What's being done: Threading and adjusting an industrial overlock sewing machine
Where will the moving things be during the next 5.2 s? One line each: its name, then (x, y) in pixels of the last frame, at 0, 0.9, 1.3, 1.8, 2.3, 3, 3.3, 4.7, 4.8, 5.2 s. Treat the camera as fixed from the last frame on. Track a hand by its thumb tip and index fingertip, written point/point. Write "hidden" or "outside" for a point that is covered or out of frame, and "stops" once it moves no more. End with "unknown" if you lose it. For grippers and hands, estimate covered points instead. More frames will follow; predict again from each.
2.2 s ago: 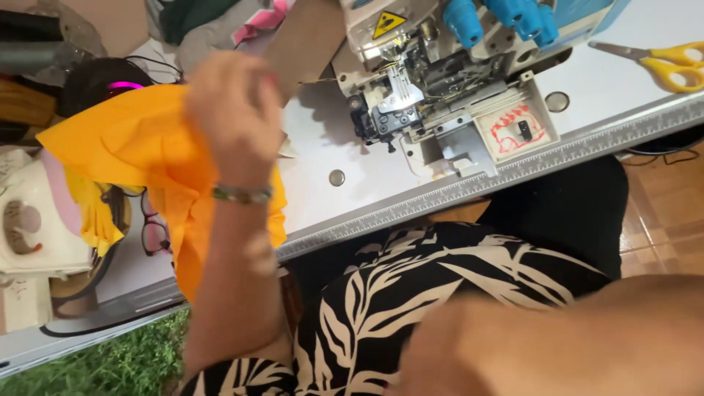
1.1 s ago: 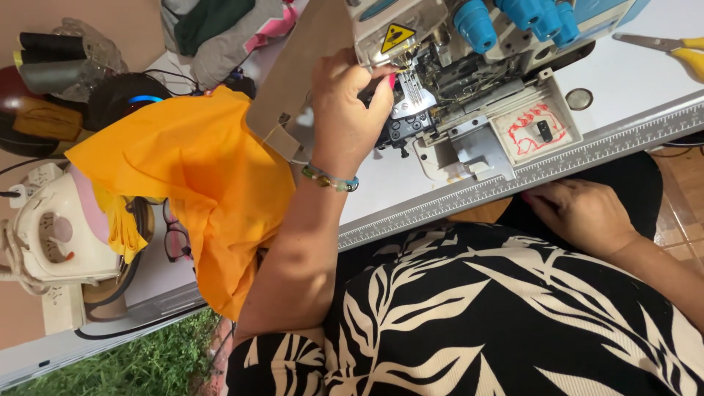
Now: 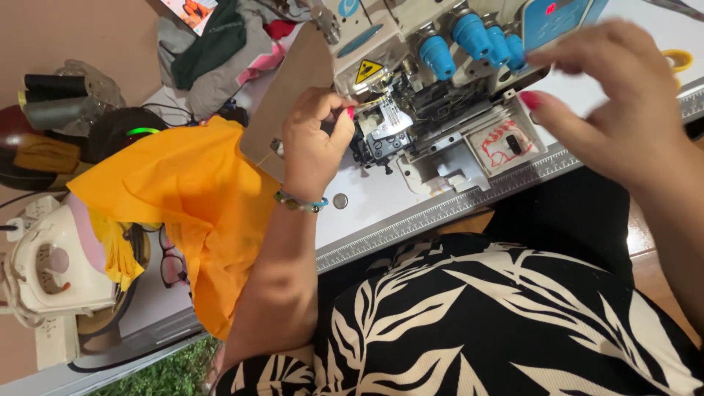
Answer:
yellow thread strand: (368, 103) (365, 103) (363, 104) (352, 103) (352, 103) (332, 100) (305, 95) hidden hidden hidden
left hand: (348, 111)/(354, 110) (344, 109)/(342, 111) (342, 110)/(344, 110) (322, 108)/(328, 105) (319, 111)/(323, 108) (285, 108)/(293, 102) (238, 103)/(248, 90) (384, 110)/(355, 93) (387, 105)/(360, 76) (372, 107)/(359, 120)
right hand: (529, 95)/(534, 62) (508, 86)/(508, 35) (519, 91)/(518, 32) (521, 89)/(506, 34) (521, 90)/(532, 28) (525, 92)/(527, 40) (526, 94)/(525, 42) unknown

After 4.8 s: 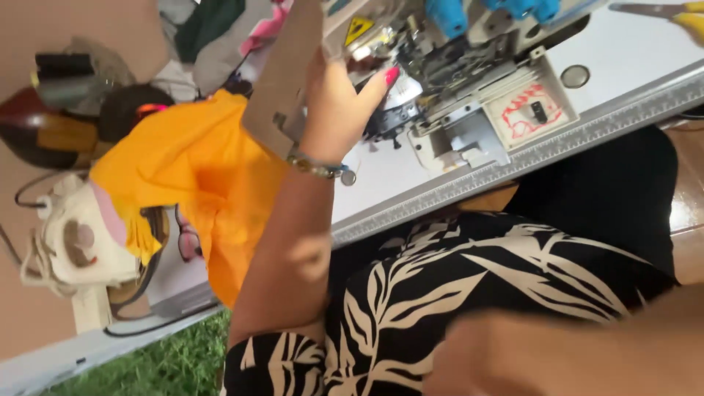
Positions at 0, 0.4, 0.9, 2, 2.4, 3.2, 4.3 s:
yellow thread strand: hidden hidden hidden hidden hidden (476, 81) (467, 39)
left hand: (389, 69)/(359, 36) (370, 71)/(360, 87) (269, 95)/(269, 100) (347, 203)/(345, 206) (348, 204)/(347, 207) (347, 199)/(346, 205) (345, 206)/(346, 213)

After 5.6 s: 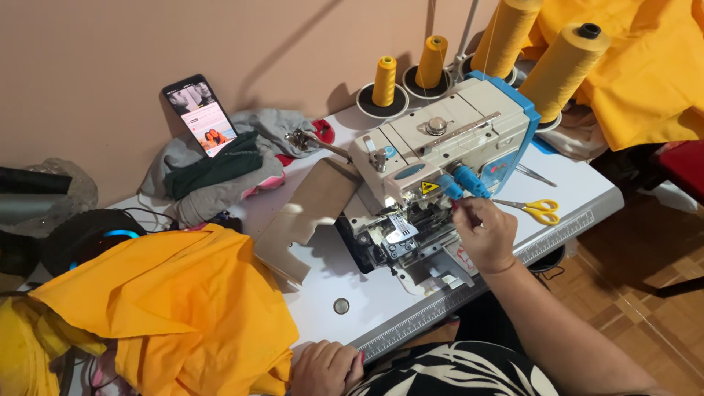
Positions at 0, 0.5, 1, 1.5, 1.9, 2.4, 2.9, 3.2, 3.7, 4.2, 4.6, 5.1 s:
yellow thread strand: (453, 201) (453, 202) (454, 204) (450, 208) (469, 204) (468, 202) hidden hidden hidden hidden hidden hidden
left hand: (354, 354)/(350, 363) (355, 355)/(348, 369) (358, 352)/(352, 364) (416, 300)/(417, 287) (470, 211)/(475, 206) (463, 207)/(464, 209) (380, 300)/(384, 294) (349, 344)/(344, 347) (344, 350)/(341, 355) (344, 350)/(345, 343) (339, 355)/(339, 346) (342, 349)/(343, 343)
right hand: (460, 208)/(460, 208) (460, 211)/(461, 208) (457, 208)/(458, 206) (454, 213)/(456, 213) (455, 217)/(461, 215) (461, 210)/(465, 204) (515, 242)/(512, 231) (574, 314)/(580, 321) (630, 325)/(620, 349) (439, 246)/(436, 237) (514, 230)/(512, 223) (560, 223)/(553, 211)

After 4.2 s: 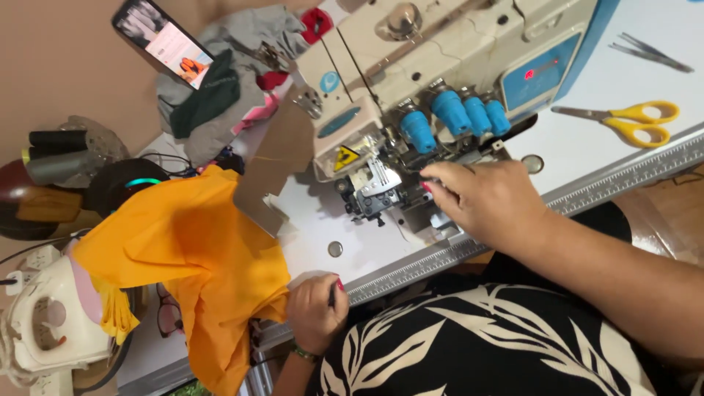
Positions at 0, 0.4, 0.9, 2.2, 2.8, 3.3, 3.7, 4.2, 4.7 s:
metal tweezers: (652, 54) (652, 54) (652, 54) hidden (415, 174) (412, 174) (410, 173) (446, 177) (470, 185)
left hand: (334, 285)/(335, 278) (336, 285)/(337, 276) (334, 282)/(336, 276) (333, 286)/(336, 279) (334, 286)/(338, 283) (333, 285)/(337, 282) (331, 285)/(336, 281) (415, 191)/(409, 170) (421, 176)/(410, 183)
right hand: (431, 186)/(427, 174) (559, 156)/(557, 145) (662, 135)/(656, 113) (611, 170)/(592, 159) (426, 182)/(430, 185) (423, 180)/(431, 187) (431, 180)/(430, 182) (444, 179)/(446, 179) (475, 190)/(469, 178)

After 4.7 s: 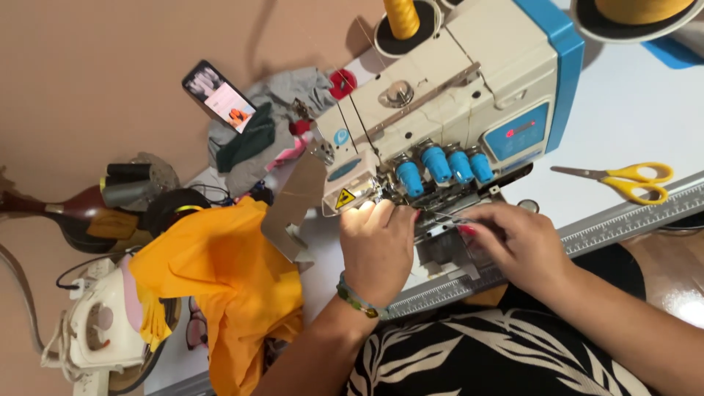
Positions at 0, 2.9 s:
metal tweezers: (458, 221) (585, 162)
yellow thread strand: (422, 211) (481, 317)
left hand: (415, 212)/(407, 217) outside
right hand: (468, 226)/(463, 215) (590, 364)/(558, 373)

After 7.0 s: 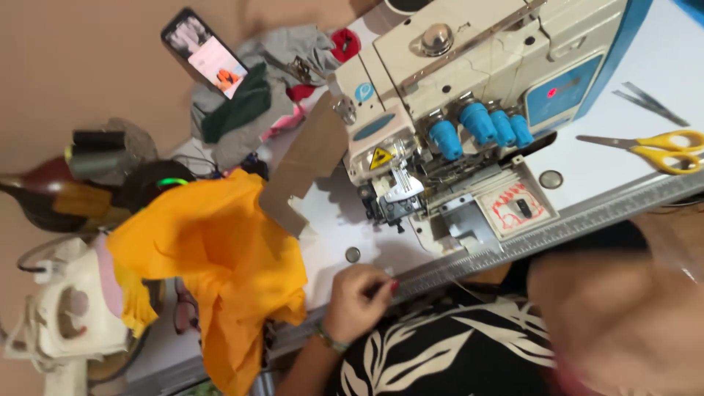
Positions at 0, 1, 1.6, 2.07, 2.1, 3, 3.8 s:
metal tweezers: (652, 105) (652, 105) (642, 99) (596, 141) (593, 144) (474, 252) (468, 254)
yellow thread strand: (466, 290) (460, 260) (468, 260) (460, 247) (460, 247) (457, 252) (456, 254)
left hand: (394, 283)/(392, 287) (456, 264)/(464, 255) (457, 269)/(466, 264) (448, 253)/(453, 253) (448, 253)/(453, 253) (450, 260)/(455, 252) (447, 262)/(452, 256)
right hand: (543, 331)/(534, 323) (463, 277)/(460, 274) (653, 103)/(656, 88) (670, 145)/(660, 120) (633, 176)/(624, 152) (474, 256)/(468, 249) (476, 258)/(469, 253)

